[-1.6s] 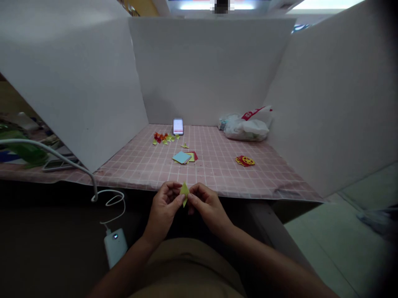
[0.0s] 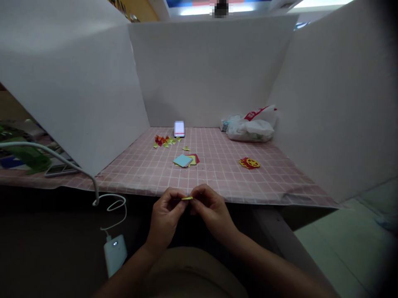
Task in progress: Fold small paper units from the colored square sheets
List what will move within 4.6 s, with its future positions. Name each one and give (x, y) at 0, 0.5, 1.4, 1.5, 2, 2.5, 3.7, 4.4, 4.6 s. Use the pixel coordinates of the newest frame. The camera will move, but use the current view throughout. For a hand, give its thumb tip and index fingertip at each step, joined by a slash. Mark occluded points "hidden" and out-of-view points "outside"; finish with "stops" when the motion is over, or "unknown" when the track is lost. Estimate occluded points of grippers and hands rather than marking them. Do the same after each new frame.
yellow-green folded paper: (187, 199) (186, 202) (184, 208) (184, 204) (182, 206) (184, 200) (185, 203) stops
left hand: (188, 200)/(186, 200) (177, 204)/(182, 206) (177, 204)/(181, 202) (174, 200)/(173, 194) (183, 201)/(178, 191) (181, 201)/(182, 205) (185, 203)/(188, 206) (189, 205)/(189, 206) (185, 202)/(187, 207)
right hand: (189, 201)/(192, 199) (189, 200)/(189, 200) (185, 203)/(190, 210) (187, 200)/(191, 208) (183, 205)/(189, 213) (187, 200)/(189, 210) (185, 204)/(189, 204) (186, 204)/(191, 207) (184, 203)/(190, 207)

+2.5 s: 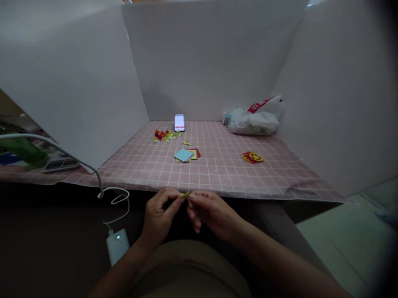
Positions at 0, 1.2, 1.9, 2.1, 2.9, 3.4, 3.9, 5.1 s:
yellow-green folded paper: (185, 195) (187, 199) (187, 197) (186, 199) (185, 200) (188, 207) (186, 206) (186, 210)
left hand: (182, 197)/(184, 200) (186, 199)/(190, 202) (191, 201)/(191, 201) (187, 198)/(188, 202) (186, 199)/(183, 195) (190, 202)/(188, 208) (184, 196)/(185, 204) (186, 198)/(185, 202)

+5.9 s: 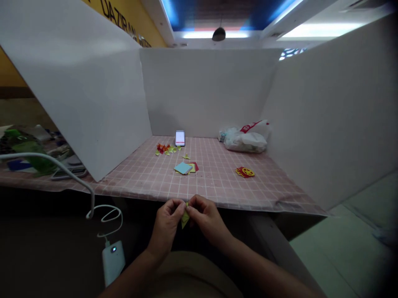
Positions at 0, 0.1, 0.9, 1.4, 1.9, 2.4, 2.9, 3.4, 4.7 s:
yellow-green folded paper: (185, 216) (185, 216) (191, 206) (189, 205) (184, 197) (183, 198) (187, 197) (184, 198) (177, 199)
left hand: (187, 203)/(185, 209) (187, 203)/(185, 208) (194, 201)/(194, 205) (193, 199)/(193, 203) (181, 194)/(184, 202) (183, 196)/(185, 204) (189, 204)/(187, 214) (186, 204)/(185, 215) (176, 199)/(179, 206)
right hand: (185, 207)/(189, 213) (185, 207)/(189, 212) (189, 192)/(193, 198) (188, 189)/(193, 197) (184, 191)/(188, 199) (182, 192)/(186, 199) (188, 186)/(194, 195) (184, 190)/(190, 199) (176, 200)/(180, 202)

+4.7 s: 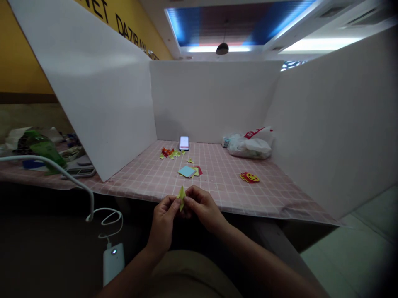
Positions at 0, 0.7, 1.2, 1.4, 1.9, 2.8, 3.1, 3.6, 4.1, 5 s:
yellow-green folded paper: (182, 198) (181, 198) (182, 195) (184, 195) stops
left hand: (181, 198)/(183, 205) (180, 199)/(180, 206) (182, 196)/(181, 204) (186, 195)/(185, 202) (190, 195)/(190, 200) (188, 197)/(190, 198) (187, 198)/(189, 199) stops
right hand: (181, 199)/(184, 201) (179, 203)/(184, 202) (181, 201)/(184, 198) (184, 197)/(187, 197) (190, 189)/(191, 197) stops

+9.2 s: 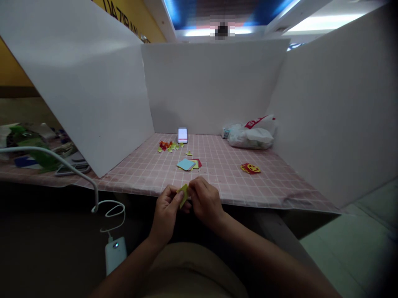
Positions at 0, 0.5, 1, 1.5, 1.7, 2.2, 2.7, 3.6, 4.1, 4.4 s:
left hand: (185, 192)/(184, 197) (185, 193)/(185, 194) (184, 194)/(185, 195) (183, 195)/(185, 196) (183, 195)/(185, 195) (181, 195)/(187, 194) (182, 197)/(188, 197) (184, 199)/(186, 197) (181, 192)/(183, 195) (177, 190)/(177, 193)
right hand: (191, 188)/(190, 194) (187, 189)/(186, 194) (185, 188)/(185, 195) (185, 188)/(186, 193) (184, 188)/(186, 193) (185, 188)/(188, 192) (185, 191)/(189, 194) (187, 189)/(190, 192) (185, 194)/(184, 198) (186, 193)/(185, 197)

